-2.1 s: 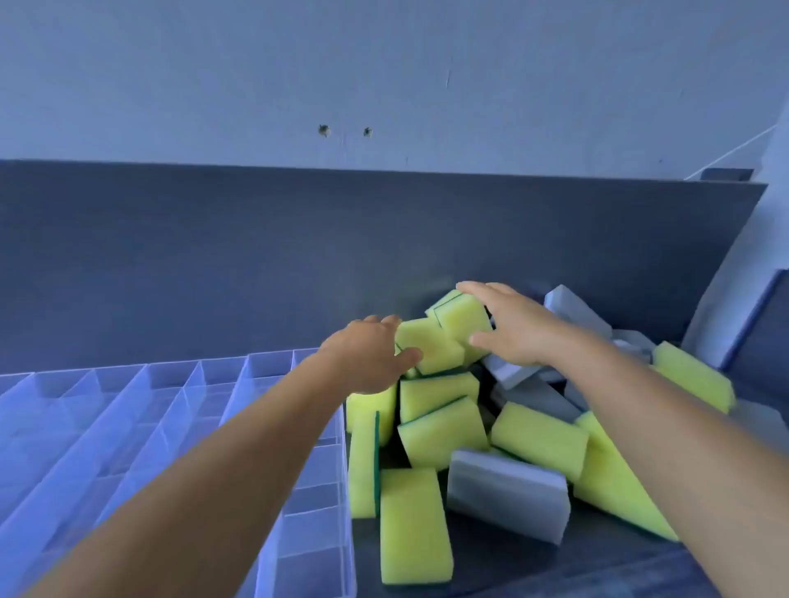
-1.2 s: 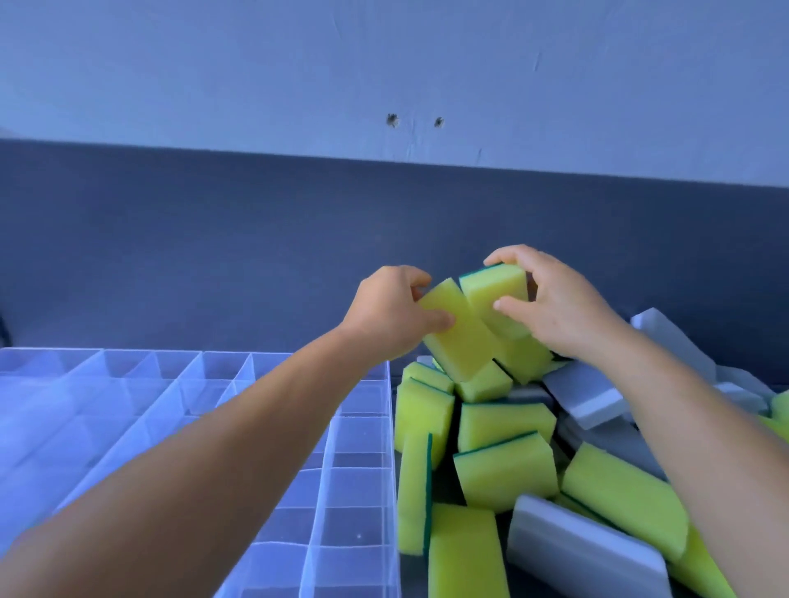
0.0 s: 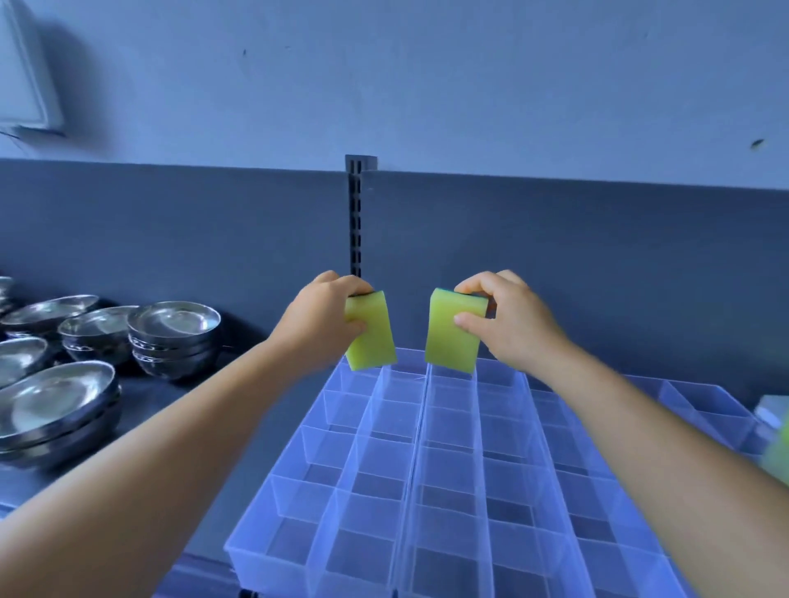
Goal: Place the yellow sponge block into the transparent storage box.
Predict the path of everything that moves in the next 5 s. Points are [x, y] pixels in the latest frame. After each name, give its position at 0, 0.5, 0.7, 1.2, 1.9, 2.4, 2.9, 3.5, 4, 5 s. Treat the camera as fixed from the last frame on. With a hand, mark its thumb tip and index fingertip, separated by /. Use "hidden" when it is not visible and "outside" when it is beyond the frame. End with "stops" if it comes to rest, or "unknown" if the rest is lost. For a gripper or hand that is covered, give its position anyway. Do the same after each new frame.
yellow sponge: [369, 330] [362, 333] [368, 344] [373, 355] [368, 341] stops
yellow sponge: [454, 330] [410, 336] [409, 346] [405, 359] [403, 350] stops
yellow sponge: outside outside outside outside outside outside outside outside outside [490, 390]
yellow sponge: outside outside outside outside outside outside outside outside outside [577, 386]
left hand: [358, 319]/[370, 288] [354, 321]/[367, 297] [360, 331]/[375, 308] [356, 339]/[367, 331] [488, 371]/[490, 336] [758, 465]/[745, 397] outside outside outside [500, 370]/[502, 341]
right hand: [456, 314]/[455, 292] [413, 320]/[414, 308] [411, 329]/[412, 317] [409, 344]/[413, 335] [503, 383]/[536, 333] outside outside outside outside [595, 367]/[575, 327]

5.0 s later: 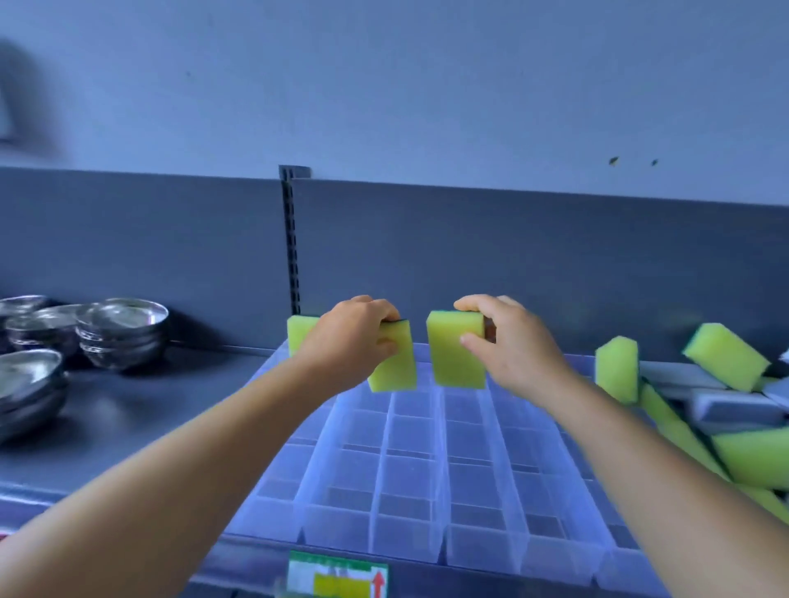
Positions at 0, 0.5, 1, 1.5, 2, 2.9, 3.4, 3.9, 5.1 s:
yellow sponge: [392, 358] [271, 348] [281, 343] [290, 360] [290, 345] stops
yellow sponge: [456, 349] [337, 343] [331, 345] [332, 364] [331, 360] [330, 351] stops
yellow sponge: [616, 367] [616, 367] [616, 367] [616, 367] [616, 367] [616, 367] [616, 367] [612, 382] [439, 354]
yellow sponge: hidden hidden hidden hidden hidden [661, 399] [661, 399] [658, 390] [485, 350]
left hand: [392, 337]/[398, 315] [265, 331]/[279, 312] [280, 329]/[291, 312] [295, 348]/[305, 328] [349, 346]/[359, 309] [607, 380]/[606, 337] [613, 370]/[632, 318] [604, 367]/[630, 343] [434, 342]/[438, 312]
right hand: [464, 331]/[453, 302] [342, 328]/[343, 306] [338, 330]/[337, 315] [336, 349]/[338, 333] [359, 355]/[385, 315] [655, 405]/[671, 359] [657, 396]/[658, 360] [660, 390]/[651, 381] [485, 335]/[482, 312]

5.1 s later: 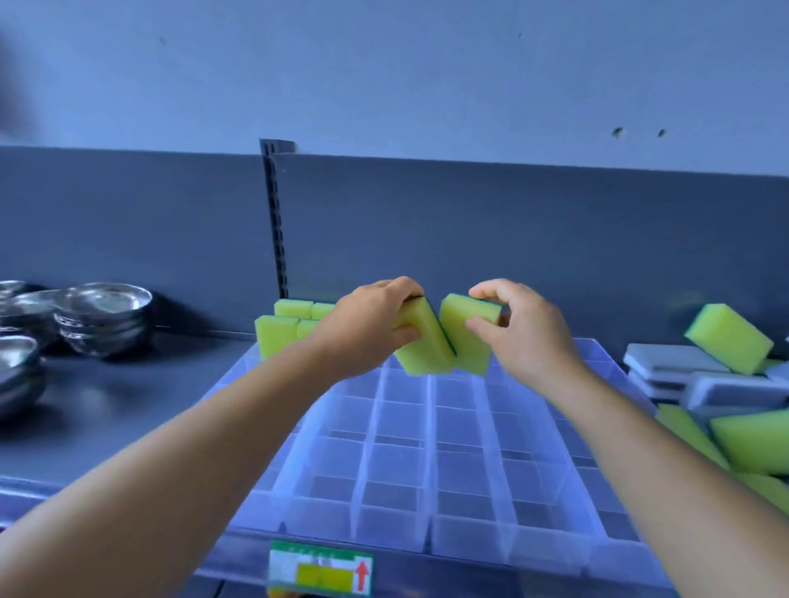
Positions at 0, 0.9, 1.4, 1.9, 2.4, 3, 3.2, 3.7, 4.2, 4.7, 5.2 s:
yellow sponge: [423, 338] [231, 352] [251, 371] [252, 352] stops
yellow sponge: [470, 333] [285, 350] [294, 371] [300, 362] stops
yellow sponge: [690, 438] [690, 438] [690, 438] [690, 438] [690, 438] [690, 438] [690, 438] [696, 456] [711, 419] [643, 405] [442, 361]
yellow sponge: [752, 441] [752, 441] [752, 441] [752, 441] [752, 441] [752, 441] [752, 441] [748, 448] [788, 400] [682, 394] [493, 362]
left hand: [416, 325]/[422, 294] [228, 333]/[254, 309] [255, 358]/[267, 343] [307, 366]/[318, 325] [496, 402]/[504, 352] [697, 428]/[686, 391] [688, 417]/[705, 389] [702, 432]/[714, 414] [720, 376]/[697, 379] [639, 346]/[634, 349] [424, 346]/[451, 311]
right hand: [470, 317]/[467, 293] [304, 329]/[305, 311] [304, 351]/[306, 336] [329, 366]/[354, 324] [529, 417]/[553, 362] [786, 459]/[777, 400] [769, 439]/[757, 383] [751, 441]/[719, 407] outside [684, 377]/[695, 363] [500, 344]/[491, 305]

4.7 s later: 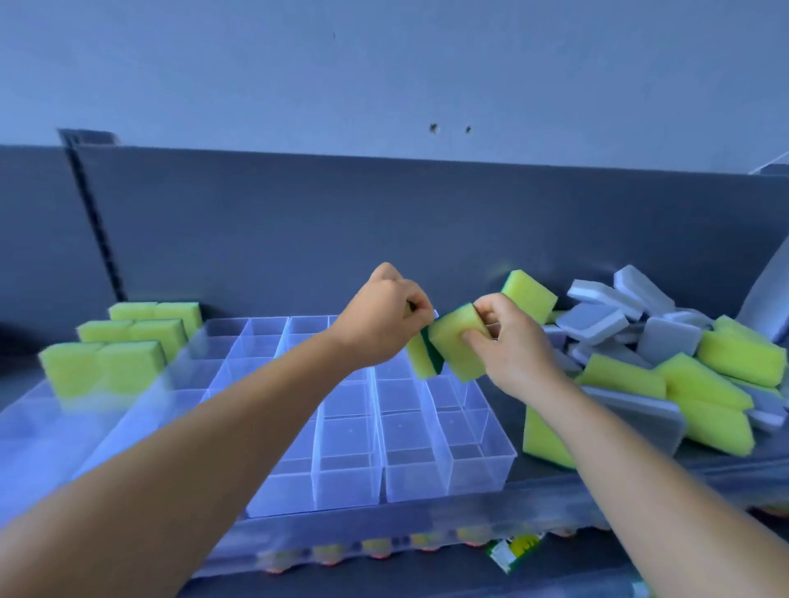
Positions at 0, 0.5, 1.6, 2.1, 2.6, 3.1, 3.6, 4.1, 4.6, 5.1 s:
yellow sponge: [423, 354] [246, 338] [4, 411] [25, 402] stops
yellow sponge: [461, 342] [303, 335] [86, 399] [98, 398] stops
yellow sponge: [546, 438] [546, 438] [546, 438] [546, 438] [546, 438] [546, 438] [546, 438] [544, 419] [548, 403] [525, 349]
yellow sponge: [621, 377] [621, 377] [621, 377] [621, 377] [621, 377] [621, 377] [621, 377] [599, 372] [609, 356] [554, 327]
left hand: [424, 307]/[426, 310] [232, 328]/[258, 293] [13, 396]/[52, 356] [40, 400]/[56, 353] [198, 407]/[222, 350] [469, 428]/[471, 366] [576, 422]/[557, 378] [561, 431]/[541, 395] [560, 411]/[547, 366] [514, 334]/[508, 305]
right hand: [463, 328]/[469, 316] [310, 318]/[300, 285] [96, 379]/[96, 354] [90, 389]/[110, 341] [235, 417]/[280, 348] [495, 436]/[517, 372] [623, 394]/[626, 351] [603, 371]/[601, 343] [611, 364]/[606, 329] [542, 336]/[548, 271]

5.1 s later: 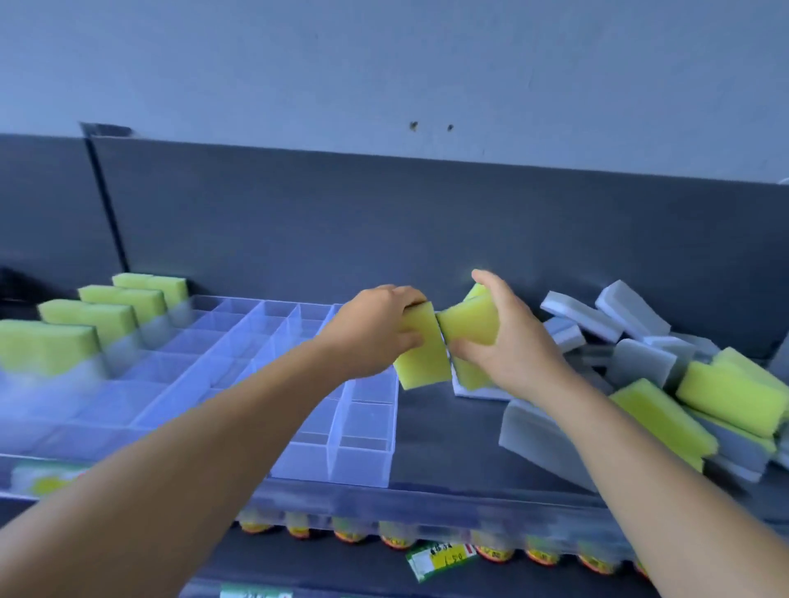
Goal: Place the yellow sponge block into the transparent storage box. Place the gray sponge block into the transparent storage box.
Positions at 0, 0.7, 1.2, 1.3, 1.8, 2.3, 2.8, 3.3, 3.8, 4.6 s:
yellow sponge: [422, 348] [56, 335] outside outside outside outside stops
yellow sponge: [470, 330] [150, 334] [33, 331] [25, 340] [27, 366] [32, 381] stops
gray sponge: [542, 444] [542, 444] [542, 444] [542, 444] [542, 444] [542, 444] [542, 444] [542, 444] [542, 444] [540, 416]
left hand: [420, 332]/[426, 303] [60, 315]/[88, 286] outside outside outside outside/[1, 335] [105, 376]/[143, 328] [359, 399]/[379, 347] [475, 393]/[484, 356] [476, 378]/[484, 331]
right hand: [449, 337]/[470, 271] [134, 318]/[141, 289] [13, 314]/[24, 283] [10, 324]/[20, 296] [2, 346]/[17, 322] outside/[21, 329] [130, 386]/[182, 325] [389, 414]/[425, 354] [524, 421]/[539, 366] [539, 386]/[537, 350]

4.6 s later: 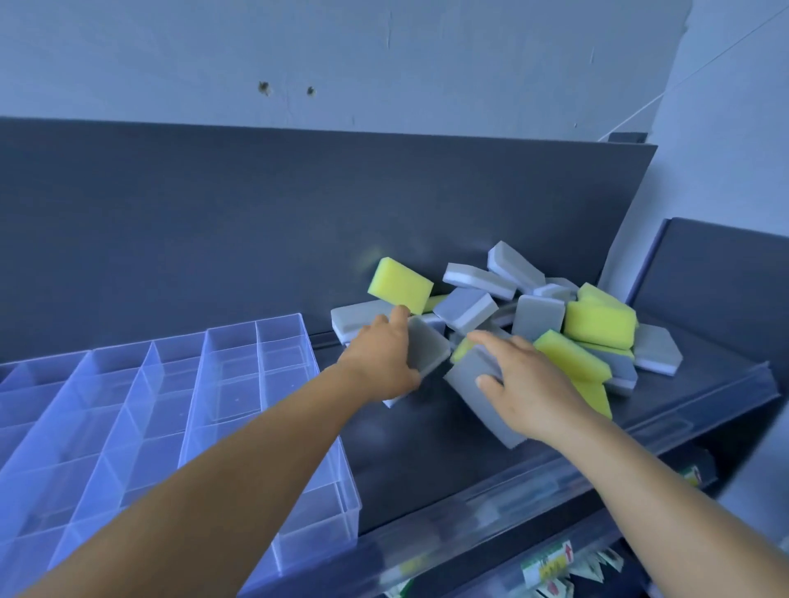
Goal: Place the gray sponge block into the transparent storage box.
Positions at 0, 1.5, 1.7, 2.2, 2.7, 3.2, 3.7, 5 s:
gray sponge: [418, 354] outside outside outside outside outside outside hidden
gray sponge: [486, 395] outside outside [24, 345] [30, 354] [37, 352] stops
left hand: [412, 374]/[405, 320] outside outside outside outside outside [173, 329]/[180, 297] [468, 315]/[456, 291]
right hand: [480, 366]/[466, 329] [6, 310]/outside [1, 308]/outside [45, 319]/[25, 302] [50, 333]/[38, 320] [36, 347]/[45, 308] [190, 340]/[214, 286] [485, 290]/[479, 257]

